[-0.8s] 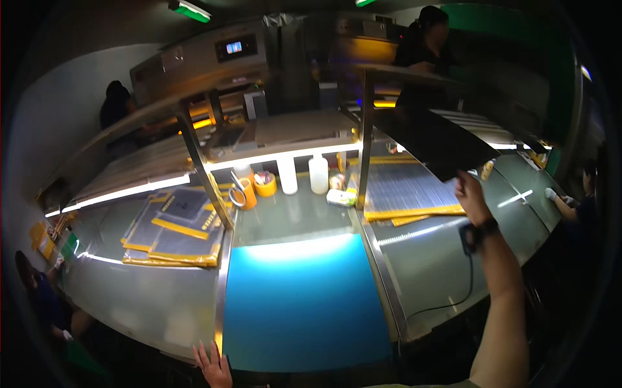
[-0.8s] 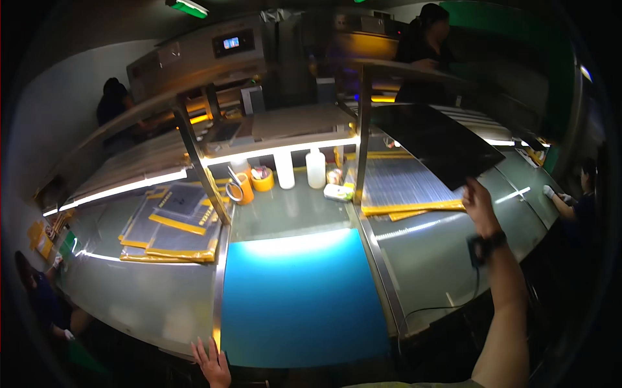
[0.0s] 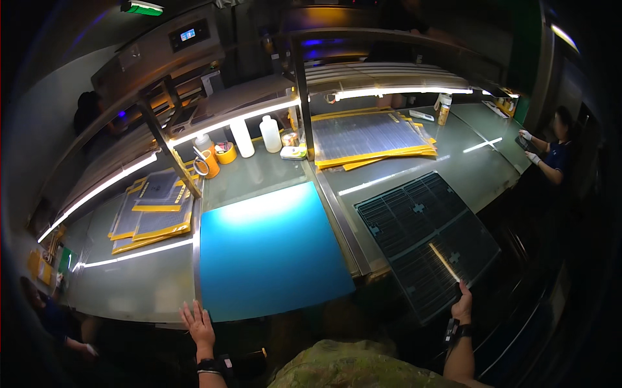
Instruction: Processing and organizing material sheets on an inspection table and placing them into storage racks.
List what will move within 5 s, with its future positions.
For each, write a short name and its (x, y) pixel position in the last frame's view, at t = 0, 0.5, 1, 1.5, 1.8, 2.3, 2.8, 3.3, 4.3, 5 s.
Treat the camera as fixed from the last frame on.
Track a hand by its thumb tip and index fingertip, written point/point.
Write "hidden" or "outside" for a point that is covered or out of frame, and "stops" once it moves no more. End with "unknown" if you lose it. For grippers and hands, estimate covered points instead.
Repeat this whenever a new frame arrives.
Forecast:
black patterned film sheet: (428, 242) (423, 234) (422, 237) (416, 238) (439, 210) (425, 205) (396, 229) (400, 226) (360, 235) (270, 259)
blue coated sheet: hidden hidden hidden hidden hidden hidden hidden (390, 247) (407, 215) (407, 215)
left hand: (205, 313)/(195, 302) (214, 314)/(199, 301) (301, 293)/(302, 283) (385, 313)/(382, 304) (394, 291)/(391, 284) (390, 276)/(394, 280) (370, 267)/(395, 271) (361, 264)/(383, 269) (283, 254)/(284, 257) (207, 317)/(206, 316)
right hand: (463, 280)/(457, 277) (459, 268)/(450, 266) (454, 271)/(448, 270) (457, 268)/(449, 265) (486, 243)/(480, 240) (483, 241)/(478, 236) (399, 317)/(406, 301) (420, 272)/(418, 277) (439, 278)/(440, 270) (360, 290)/(366, 291)

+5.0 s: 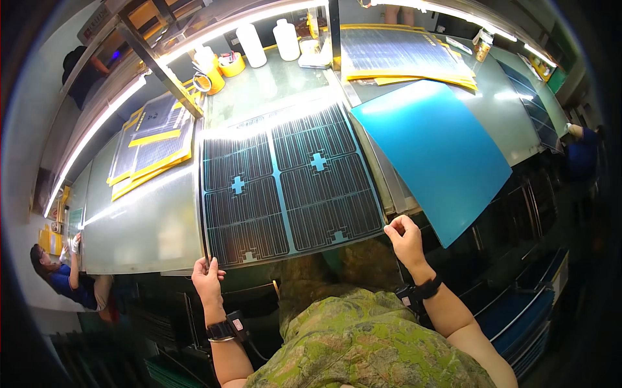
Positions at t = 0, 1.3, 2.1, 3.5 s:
black patterned film sheet: (284, 186) (281, 188) (289, 187) (292, 205)
left hand: (214, 259)/(212, 259) (221, 260)/(209, 258) (226, 213)/(219, 194) (233, 292)/(234, 294)
right hand: (387, 227)/(393, 230) (392, 223)/(393, 212) (353, 120)/(345, 107) (403, 228)/(389, 221)

